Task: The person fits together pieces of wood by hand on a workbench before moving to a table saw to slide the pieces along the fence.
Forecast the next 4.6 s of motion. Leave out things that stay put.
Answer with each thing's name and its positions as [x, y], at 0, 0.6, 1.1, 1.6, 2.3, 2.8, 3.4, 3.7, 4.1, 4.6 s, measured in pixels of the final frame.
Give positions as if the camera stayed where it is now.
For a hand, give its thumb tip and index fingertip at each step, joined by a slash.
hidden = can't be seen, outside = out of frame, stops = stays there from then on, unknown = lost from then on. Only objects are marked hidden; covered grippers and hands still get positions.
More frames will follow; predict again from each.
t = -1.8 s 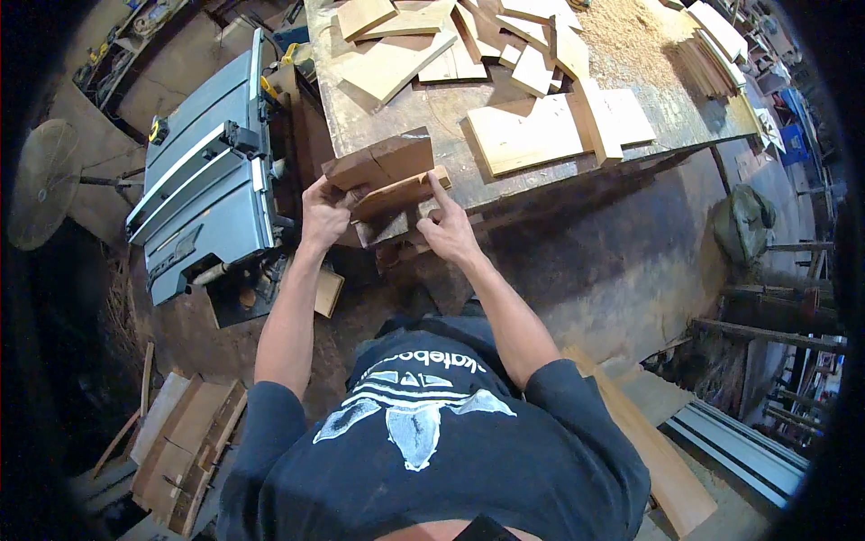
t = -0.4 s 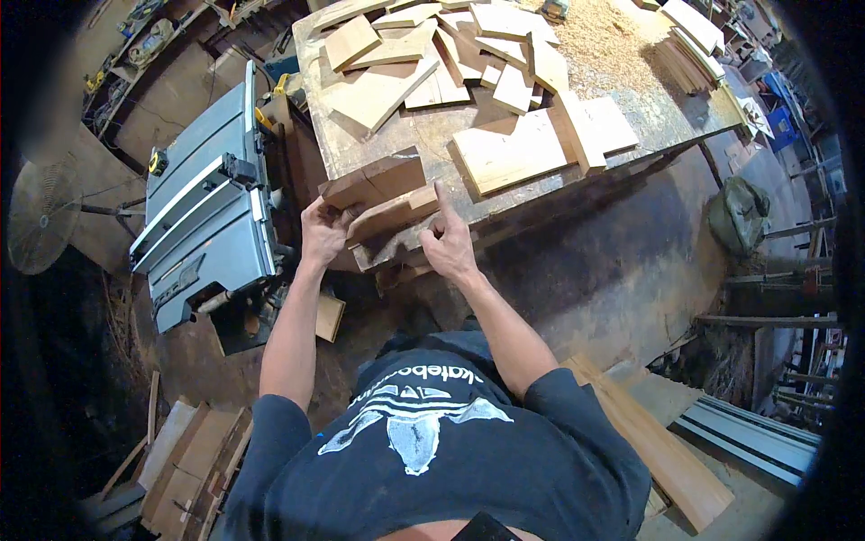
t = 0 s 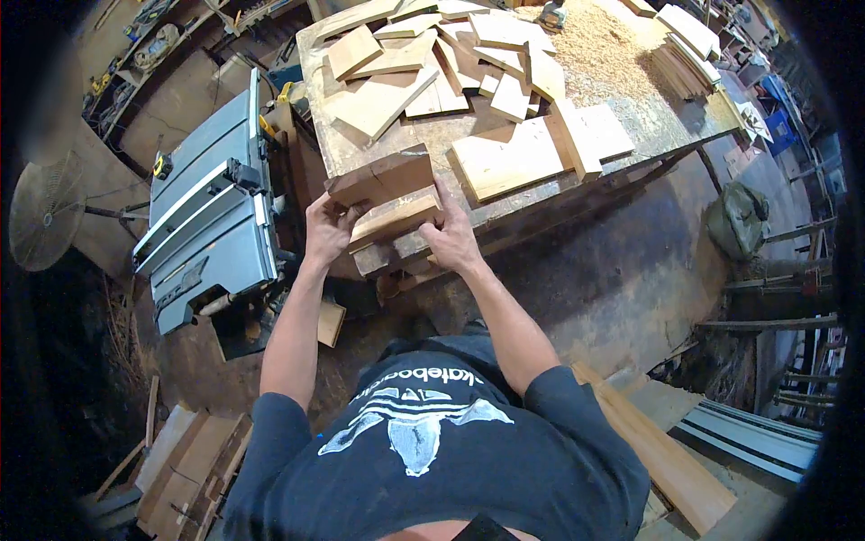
square wooden board: [381, 177] [384, 186] [382, 192] [371, 197] [377, 193] [374, 192] [379, 193] [380, 197] stops
left hand: [366, 207]/[364, 189] [371, 210]/[368, 195] [367, 218]/[364, 201] [354, 228]/[355, 206] [365, 217]/[361, 201] [361, 218]/[357, 203] [360, 221]/[359, 201] [361, 220]/[360, 204] [366, 220]/[364, 204] [370, 219]/[368, 203]
right hand: [430, 226]/[444, 174] [433, 237]/[438, 190] [434, 240]/[437, 195] [431, 239]/[437, 197] [415, 252]/[426, 204] [417, 253]/[429, 204] stops

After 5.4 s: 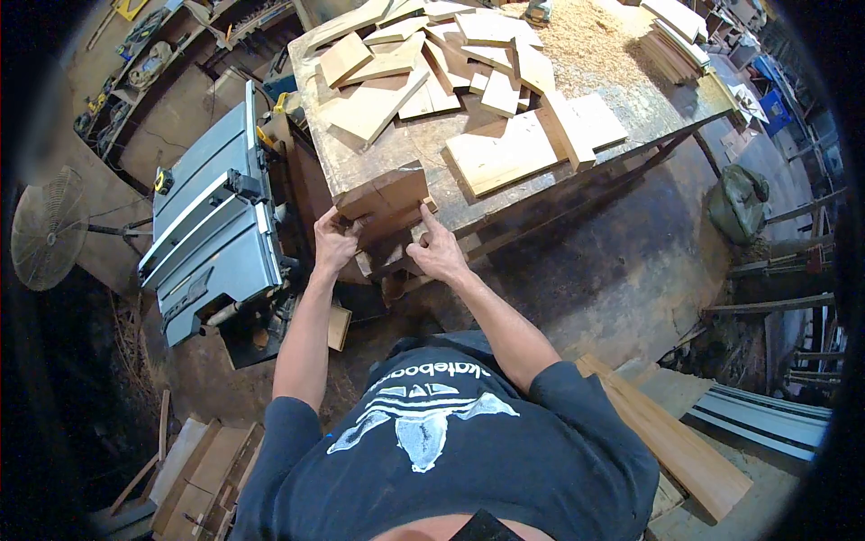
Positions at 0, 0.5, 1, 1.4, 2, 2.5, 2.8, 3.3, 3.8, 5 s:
square wooden board: [383, 195] [382, 195] [382, 195] [382, 196] [377, 187] [376, 191] [374, 188] [372, 184] [376, 164] [368, 167]
left hand: [358, 227]/[362, 202] [369, 218]/[365, 203] [363, 223]/[363, 201] [368, 217]/[365, 203] [360, 215]/[358, 200] [365, 218]/[360, 202] [362, 215]/[360, 200] [358, 209]/[356, 196] [369, 187]/[352, 189] [392, 252]/[398, 259]
right hand: [414, 249]/[426, 206] [415, 248]/[426, 206] [417, 249]/[429, 207] [415, 249]/[428, 206] [447, 156]/[453, 162] [412, 216]/[415, 224] [457, 143]/[457, 155] [418, 200]/[417, 209] [701, 457]/[693, 437] [576, 148]/[580, 147]

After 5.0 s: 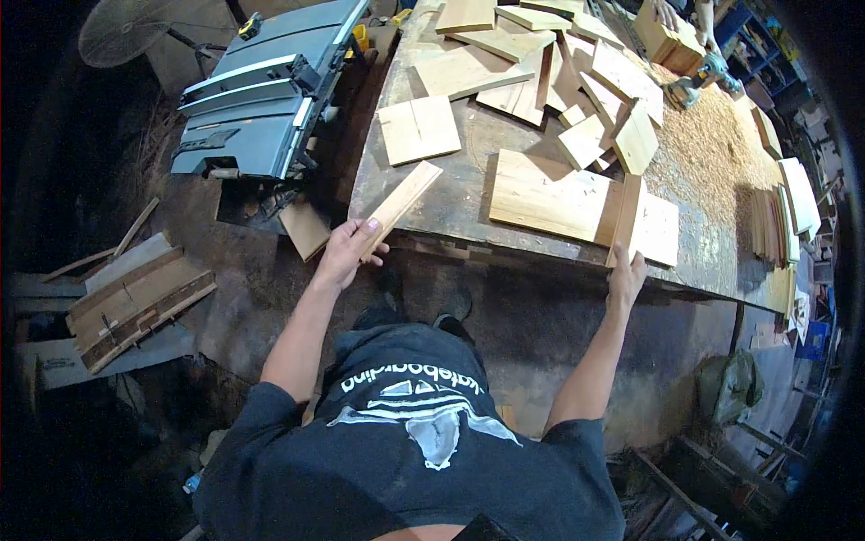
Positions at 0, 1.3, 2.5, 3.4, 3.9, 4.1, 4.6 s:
narrow pale wood block: [397, 207] [169, 263] [168, 162] [179, 81] [206, 73] [201, 79] [208, 78]
narrow reddish wood block: [626, 219] [227, 200] [177, 166] [165, 104] [172, 90] [166, 94] [190, 115]
left hand: [375, 220]/[379, 228] [174, 287]/[187, 270] [167, 175]/[168, 161] [174, 85]/[183, 80] [203, 73]/[215, 70] [199, 80]/[210, 77] [204, 82]/[215, 76]
right hand: [617, 243]/[623, 244] [213, 236]/[231, 218] [168, 179]/[181, 169] [157, 120]/[166, 107] [161, 108]/[174, 95] [158, 105]/[171, 102] [182, 122]/[188, 132]

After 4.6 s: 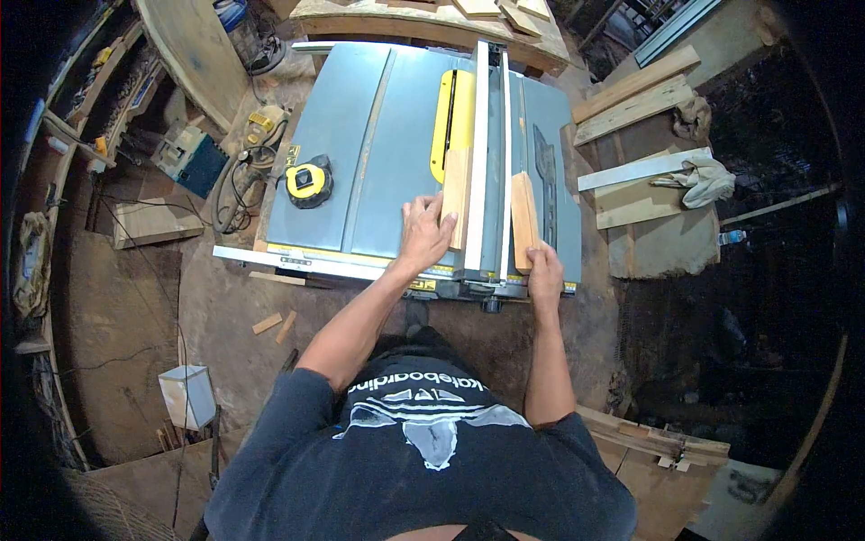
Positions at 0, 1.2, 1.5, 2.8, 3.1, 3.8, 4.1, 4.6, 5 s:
narrow pale wood block: [454, 197] [453, 205] [438, 211] [454, 215] [454, 214] [453, 205] stops
left hand: [453, 217]/[443, 194] [461, 217]/[436, 200] [441, 216]/[422, 204] [456, 220]/[443, 199] [448, 253]/[433, 210] [442, 259]/[438, 205] [431, 255]/[438, 196] [436, 262]/[436, 199] [436, 265]/[437, 201]

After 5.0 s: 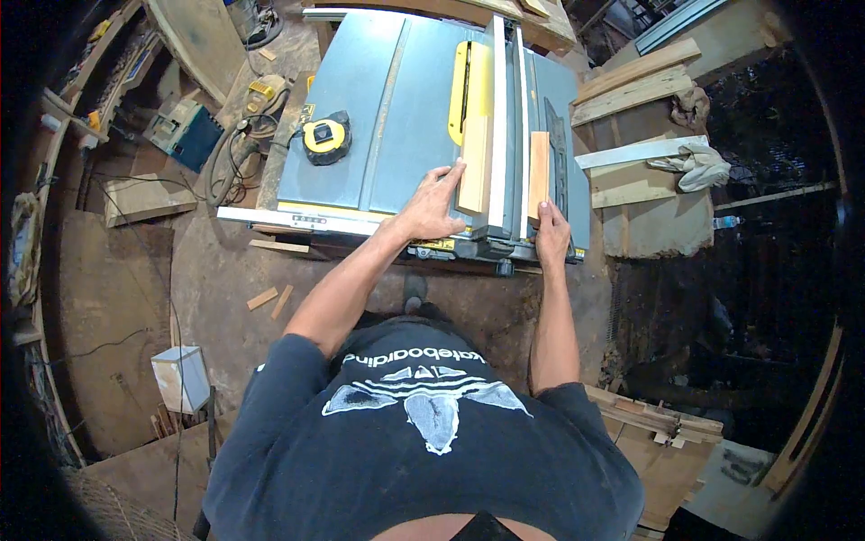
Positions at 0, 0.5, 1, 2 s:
narrow pale wood block: [474, 164] [475, 163] [473, 169] [449, 180]
left hand: [457, 223]/[459, 160] [470, 198]/[458, 163] [476, 186]/[445, 158] [443, 193]/[425, 172]

